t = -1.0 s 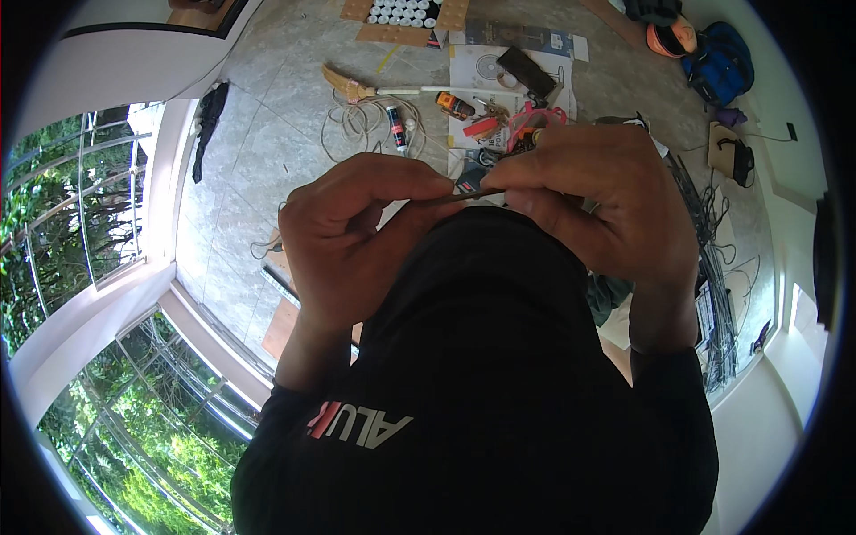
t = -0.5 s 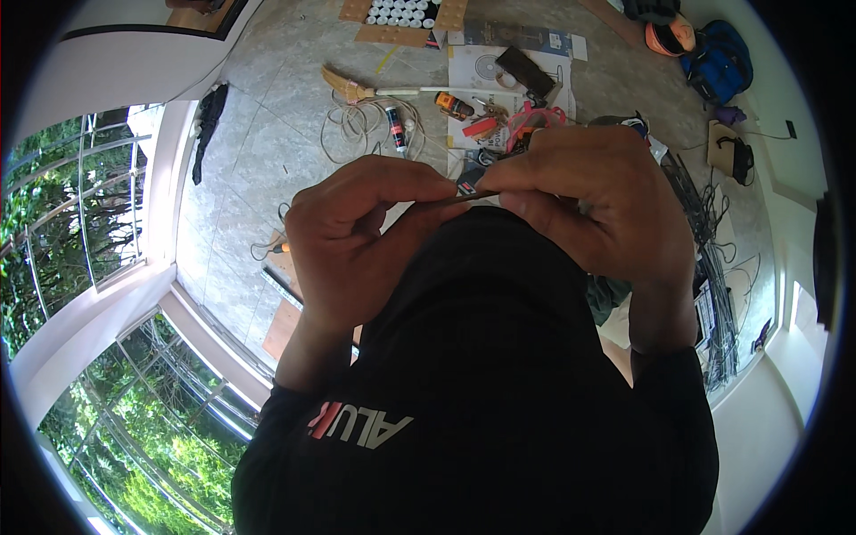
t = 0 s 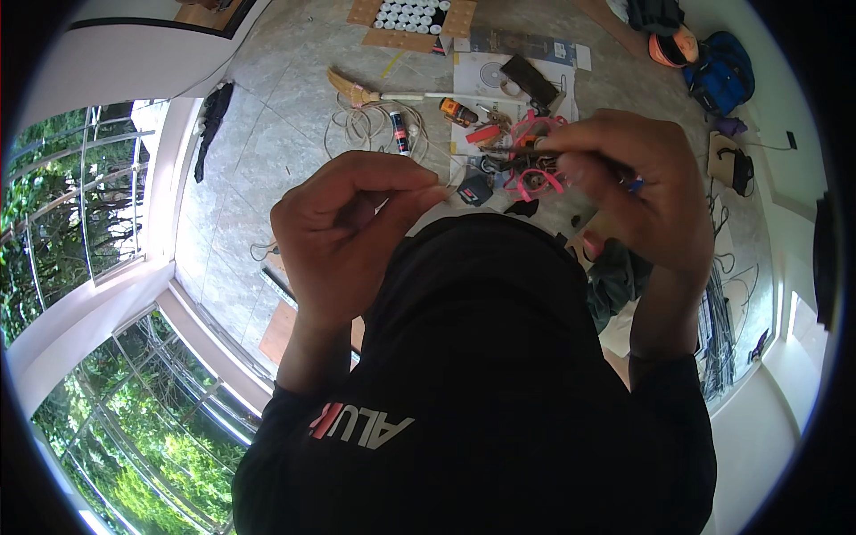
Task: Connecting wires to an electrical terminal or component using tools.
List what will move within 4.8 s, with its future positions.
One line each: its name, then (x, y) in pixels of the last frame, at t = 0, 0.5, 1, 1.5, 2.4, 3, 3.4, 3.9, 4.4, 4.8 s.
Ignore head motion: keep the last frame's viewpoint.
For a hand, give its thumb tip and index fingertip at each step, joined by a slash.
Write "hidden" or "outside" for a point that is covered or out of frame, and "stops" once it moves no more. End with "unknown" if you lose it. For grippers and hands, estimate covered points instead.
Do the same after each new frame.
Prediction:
thin metal hand file: (519, 151) (431, 143) (466, 114) (437, 133) (417, 139) (428, 144) (418, 140) (421, 141) (416, 142) (405, 132)
left hand: (431, 198)/(428, 180) (429, 188)/(420, 171) (412, 166)/(408, 154) (391, 148)/(413, 144) (384, 140)/(407, 137) (387, 146)/(411, 142) (388, 148)/(411, 146) (389, 147)/(408, 140) (376, 141)/(398, 129) (373, 136)/(395, 123)
right hand: (565, 166)/(552, 154) (449, 180)/(450, 168) (487, 149)/(467, 138) (479, 147)/(443, 123) (468, 157)/(429, 129) (475, 160)/(439, 136) (476, 161)/(436, 135) (475, 160)/(439, 134) (458, 167)/(426, 130) (446, 170)/(422, 133)

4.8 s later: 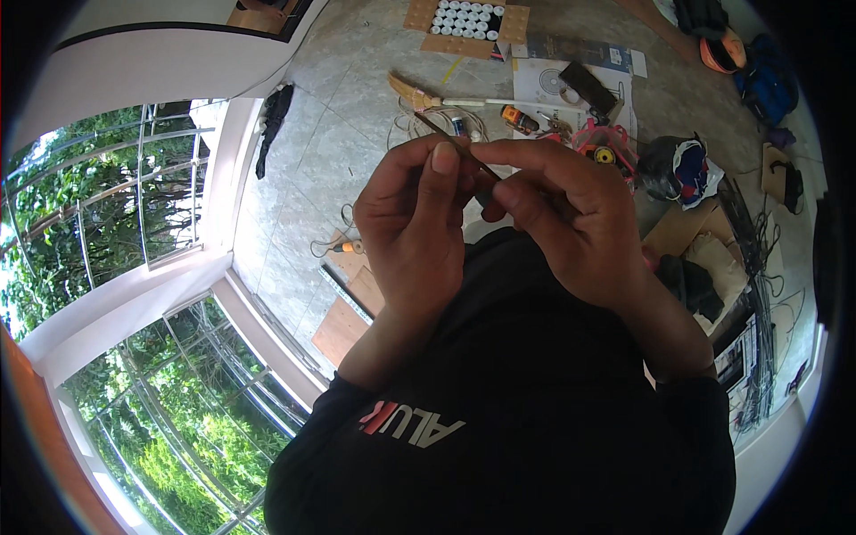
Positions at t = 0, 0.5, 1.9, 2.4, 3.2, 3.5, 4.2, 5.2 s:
thin metal hand file: (468, 154) (465, 155) (463, 156) (459, 157) (524, 120) (512, 134) (556, 175) (543, 215)
left hand: (438, 158)/(459, 145) (438, 156)/(458, 144) (440, 154)/(458, 152) (434, 155)/(456, 154) (448, 162)/(467, 158) (499, 183)/(501, 183) (526, 208)/(526, 190) (524, 231)/(531, 208)
right hand: (507, 193)/(485, 155) (504, 193)/(492, 171) (494, 204)/(495, 179) (491, 207)/(490, 183) (525, 171)/(520, 134) (513, 180)/(506, 165) (584, 196)/(566, 185) (584, 222)/(568, 209)

